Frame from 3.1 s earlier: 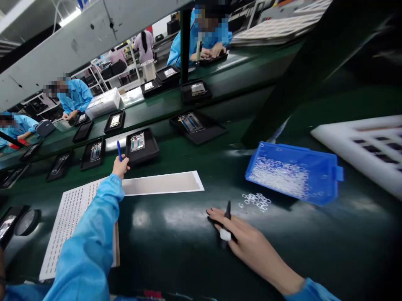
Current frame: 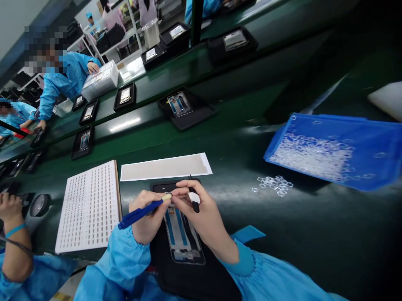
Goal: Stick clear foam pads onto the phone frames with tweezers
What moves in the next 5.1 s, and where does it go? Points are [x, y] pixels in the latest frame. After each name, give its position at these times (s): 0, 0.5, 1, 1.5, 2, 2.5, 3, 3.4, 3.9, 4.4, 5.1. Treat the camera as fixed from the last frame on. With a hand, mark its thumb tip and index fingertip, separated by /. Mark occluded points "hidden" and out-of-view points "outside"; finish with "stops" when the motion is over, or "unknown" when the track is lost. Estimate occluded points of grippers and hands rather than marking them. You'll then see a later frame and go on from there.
blue pen-shaped pick-up tool: [143, 212] [144, 186] [157, 188] [164, 187] [171, 188] [157, 191] [184, 217] [218, 188] [218, 189] [217, 188] [175, 186]
black tweezers: [194, 195] [204, 191] [220, 188] [195, 190] [195, 190] [194, 195] [247, 171] [234, 160] [233, 162] [249, 160] [200, 195]
left hand: [165, 199]/[162, 200] [165, 190]/[157, 190] [171, 192]/[168, 191] [174, 191]/[173, 190] [175, 192]/[174, 190] [156, 192]/[163, 193] [168, 207]/[175, 199] [207, 180]/[207, 173] [208, 180]/[207, 175] [207, 179]/[208, 174] [173, 196]/[175, 199]
right hand: [173, 195]/[177, 186] [190, 190]/[192, 186] [215, 188]/[204, 183] [189, 193]/[181, 191] [190, 193]/[181, 191] [189, 195]/[182, 196] [239, 164]/[227, 162] [216, 157]/[223, 161] [216, 159]/[224, 164] [226, 155]/[236, 160] [183, 190]/[191, 198]

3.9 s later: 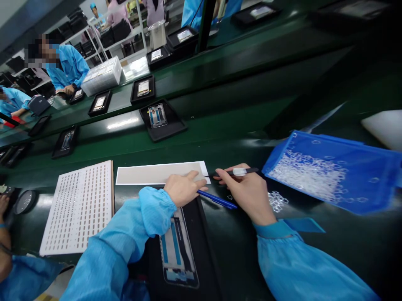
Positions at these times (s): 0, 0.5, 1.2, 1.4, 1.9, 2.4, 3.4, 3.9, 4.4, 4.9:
blue pen-shaped pick-up tool: [215, 199] [214, 197] [172, 192] [174, 192] [176, 194] [178, 195] [172, 194] [148, 268] [153, 133] [133, 141]
black tweezers: [232, 173] [250, 173] [198, 205] [199, 205] [199, 206] [198, 206] [206, 209] [225, 213] [207, 212] [223, 217]
black tray with phone frame: [179, 248] [179, 248] [179, 248] [179, 248] [179, 248] [179, 248] [179, 248] [179, 242] [173, 130] [173, 116]
black tray with phone frame: [161, 120] [161, 120] [161, 120] [161, 120] [161, 120] [161, 120] [161, 120] [161, 120] [161, 120] [135, 123]
left hand: [205, 188]/[204, 183] [204, 188]/[206, 182] [169, 202]/[171, 205] [170, 202]/[171, 205] [171, 203]/[171, 206] [172, 204]/[171, 204] [167, 202]/[168, 203] [155, 279]/[145, 234] [161, 141]/[158, 136] [130, 146]/[128, 141]
right hand: [216, 169]/[223, 174] [228, 166]/[236, 171] [182, 198]/[188, 206] [182, 199]/[188, 207] [183, 200]/[189, 208] [183, 199]/[187, 207] [188, 202]/[193, 208] [213, 198]/[201, 190] [205, 214]/[194, 202] [221, 216]/[205, 204]

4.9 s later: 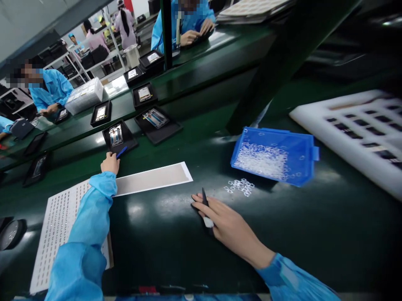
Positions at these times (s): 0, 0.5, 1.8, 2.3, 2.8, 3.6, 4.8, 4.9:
blue pen-shaped pick-up tool: [121, 153] [114, 165] [9, 278] [25, 264] [39, 252] [133, 220] [152, 200] [154, 200]
black tweezers: [207, 212] [203, 202] hidden hidden [172, 208] [181, 208] [180, 204] [180, 204]
black tray with phone frame: [118, 137] [113, 147] hidden hidden [167, 243] [177, 246] stops
left hand: [119, 158]/[116, 154] [112, 170]/[111, 167] [33, 261]/[31, 260] [40, 259]/[36, 259] [62, 240]/[58, 241] [153, 211]/[151, 211] [161, 203]/[161, 202] [163, 203]/[162, 202]
right hand: [205, 210]/[190, 202] [195, 202]/[188, 192] unknown

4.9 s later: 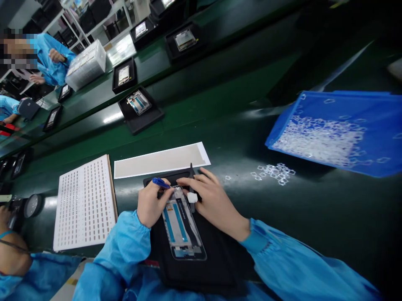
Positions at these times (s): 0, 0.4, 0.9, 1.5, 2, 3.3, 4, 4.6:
blue pen-shaped pick-up tool: [162, 184] [177, 194] [135, 190] [183, 214] [192, 214] [199, 179] [174, 178] [176, 179]
black tweezers: [192, 189] [192, 188] [194, 190] [215, 195] [280, 176] [267, 162] [202, 188] [202, 188]
left hand: [171, 187]/[171, 186] [174, 190]/[174, 187] [153, 187]/[158, 188] [163, 201]/[174, 191] [173, 189]/[182, 178] [186, 169]/[191, 163] [172, 187]/[174, 191] [172, 187]/[173, 191]
right hand: [195, 191]/[176, 183] [196, 191]/[176, 181] [193, 191]/[178, 185] [209, 193]/[199, 182] [255, 167]/[238, 156] [234, 156]/[243, 162] [184, 185]/[190, 193] [184, 184]/[190, 191]

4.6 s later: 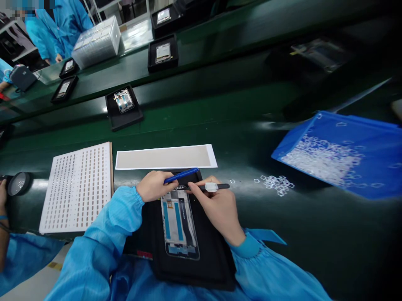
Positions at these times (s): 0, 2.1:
blue pen-shaped pick-up tool: [180, 176] [127, 126]
black tray with phone frame: [182, 226] [158, 118]
left hand: [175, 183]/[175, 187] [140, 137]/[134, 131]
right hand: [190, 181]/[193, 190] [221, 203]/[199, 185]

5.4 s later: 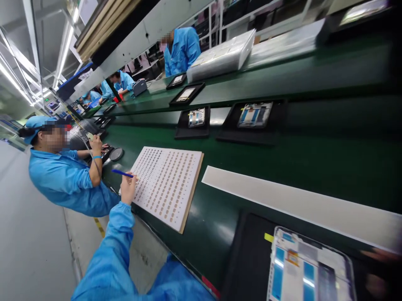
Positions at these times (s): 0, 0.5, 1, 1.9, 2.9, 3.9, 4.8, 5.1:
blue pen-shaped pick-up tool: [124, 174] [137, 174] [162, 181] [272, 204] [267, 201] [277, 213] [293, 233] [318, 252]
black tweezers: hidden hidden outside outside hidden [397, 281] outside outside
black tray with phone frame: hidden [307, 268] [302, 288] outside stops
left hand: [136, 175]/[132, 174] [147, 178]/[144, 176] [182, 187]/[174, 184] [336, 236]/[294, 220] [310, 230]/[296, 221] [317, 241]/[307, 234] [330, 259]/[317, 254] [346, 270]/[338, 267]

